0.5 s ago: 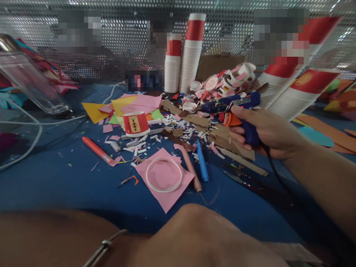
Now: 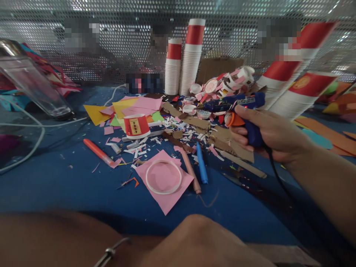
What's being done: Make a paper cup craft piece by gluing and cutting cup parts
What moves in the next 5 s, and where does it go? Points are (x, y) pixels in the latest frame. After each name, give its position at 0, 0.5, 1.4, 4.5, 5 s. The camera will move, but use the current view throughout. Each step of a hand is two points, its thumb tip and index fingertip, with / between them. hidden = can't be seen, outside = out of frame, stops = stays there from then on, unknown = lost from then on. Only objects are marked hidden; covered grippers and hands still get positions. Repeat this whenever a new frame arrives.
blue hot glue gun: (240, 106) (241, 106) (237, 108) (229, 115) (233, 111)
pink paper square with white cup rim: (164, 177) (164, 177) (163, 175) (196, 151) (198, 152)
right hand: (232, 107)/(239, 129) (228, 110)/(242, 129) (224, 116)/(237, 132) (210, 140)/(213, 134) (212, 136)/(210, 127)

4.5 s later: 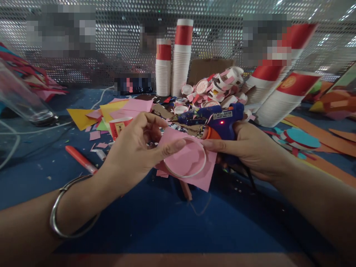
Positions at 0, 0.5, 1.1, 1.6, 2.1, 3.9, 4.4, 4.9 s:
blue hot glue gun: (217, 119) (221, 115) (216, 118) (215, 119) (236, 105) hidden (210, 133) (213, 131)
pink paper square with white cup rim: (185, 158) (188, 158) (195, 177) (197, 187) (179, 157) (176, 147) (174, 144) (171, 140)
left hand: (184, 138)/(167, 128) (183, 150)/(186, 136) (194, 157)/(192, 171) (211, 176)/(206, 183) (183, 147)/(191, 152) (170, 140)/(180, 136) (167, 138)/(178, 135) (165, 132)/(175, 133)
right hand: (199, 145)/(202, 138) (201, 142)/(199, 131) (197, 147)/(200, 141) (196, 151)/(195, 138) (211, 125)/(216, 138) unknown

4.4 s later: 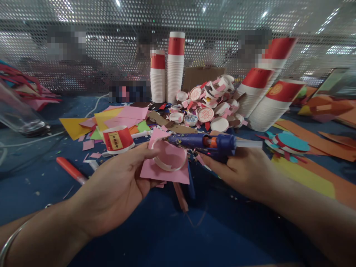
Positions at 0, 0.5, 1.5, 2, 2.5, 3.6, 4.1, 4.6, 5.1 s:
blue hot glue gun: (205, 142) (207, 140) (213, 134) (212, 139) (211, 144) (206, 150) (207, 148) (209, 146) (222, 137)
pink paper square with white cup rim: (169, 155) (165, 151) (167, 151) (168, 152) (168, 153) (173, 156) (171, 153) (169, 151) (165, 147)
left hand: (162, 148)/(173, 145) (160, 143)/(170, 144) (168, 152)/(174, 142) (169, 144)/(179, 142) (158, 135)/(174, 134) (160, 150)/(172, 142) (159, 149)/(172, 141) (156, 143)/(167, 139) (152, 138)/(163, 131)

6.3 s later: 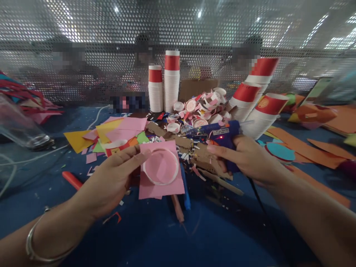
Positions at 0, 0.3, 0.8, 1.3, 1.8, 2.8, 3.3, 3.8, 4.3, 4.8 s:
blue hot glue gun: (216, 133) (220, 137) (230, 147) (236, 166) (215, 144) stops
pink paper square with white cup rim: (161, 167) (159, 171) (154, 191) (142, 218) (156, 206) (148, 142) (141, 133) (163, 157) (161, 154) (171, 165)
dark thread snips: (229, 206) (229, 206) (229, 206) (229, 206) (229, 206) (229, 206) (230, 208) (224, 186) (199, 156) (194, 158)
left hand: (155, 149)/(155, 153) (155, 149)/(151, 156) (157, 160)/(155, 159) (157, 194)/(164, 182) (164, 183)/(165, 162) (145, 141)/(142, 147) (135, 134)/(135, 141) (161, 160)/(160, 161) (165, 161)/(165, 153) (176, 177)/(179, 165)
right hand: (204, 146)/(217, 159) (211, 148)/(221, 155) (229, 145)/(231, 163) (229, 156)/(239, 162) (166, 203)/(172, 205) (190, 166)/(190, 171) (233, 208)/(234, 212) (218, 180)/(222, 186) (197, 152)/(195, 155) (195, 158)/(191, 162)

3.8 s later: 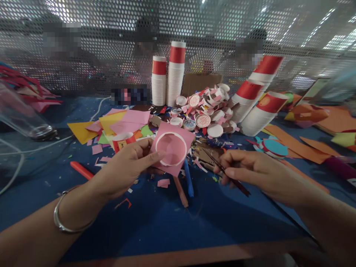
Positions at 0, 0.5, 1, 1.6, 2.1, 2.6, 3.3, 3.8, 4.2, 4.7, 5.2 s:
pink paper square with white cup rim: (171, 149) (169, 146) (179, 156) (179, 158) (180, 160) (181, 162) stops
dark thread snips: (228, 175) (207, 148) (204, 149) (203, 151) (204, 150) (204, 151) (204, 151) (205, 151) (205, 153) (207, 151) (209, 151)
left hand: (170, 151)/(168, 153) (173, 152)/(172, 146) (185, 166)/(186, 156) (186, 169)/(187, 158) (186, 169)/(181, 156) (184, 171)/(179, 161) (184, 171)/(183, 155) (182, 170)/(182, 157) (187, 173)/(186, 160) (180, 164)/(172, 158) (179, 164)/(173, 160)
right hand: (220, 170)/(223, 176) (202, 145)/(199, 148) (202, 150)/(196, 154) (202, 153)/(198, 158) (203, 154)/(201, 161) (203, 154)/(202, 162) (203, 154)/(204, 161) (204, 154)/(205, 162) (204, 155)/(204, 163) (206, 153)/(209, 162) (208, 154)/(212, 164)

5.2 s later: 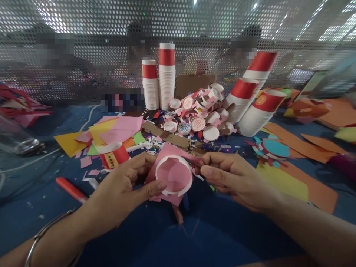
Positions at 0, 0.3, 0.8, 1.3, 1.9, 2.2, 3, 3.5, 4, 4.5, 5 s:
pink paper square with white cup rim: (174, 176) (172, 172) (174, 174) (176, 179) (175, 180) (176, 180) (173, 180) (171, 182) (164, 182) (162, 173) (168, 186)
dark thread snips: (198, 168) (199, 165) (198, 166) (198, 169) (197, 170) (197, 171) (196, 171) (197, 172) (199, 175) (215, 173) (205, 167)
left hand: (169, 180)/(164, 174) (166, 176)/(161, 174) (166, 180)/(164, 173) (169, 182)/(167, 182) (168, 178)/(166, 167) (169, 181)/(168, 170) (167, 182)/(169, 165) (164, 177)/(169, 163) (161, 166)/(162, 165) (157, 162)/(159, 160) (165, 175)/(161, 171)
right hand: (200, 168)/(207, 176) (200, 164)/(206, 175) (201, 165)/(199, 174) (199, 168)/(201, 179) (198, 171)/(203, 180) (197, 170)/(201, 179) (199, 172)/(204, 180) (199, 174)/(206, 180) (200, 178)/(205, 182) (212, 168)/(208, 182) (185, 175)/(186, 163)

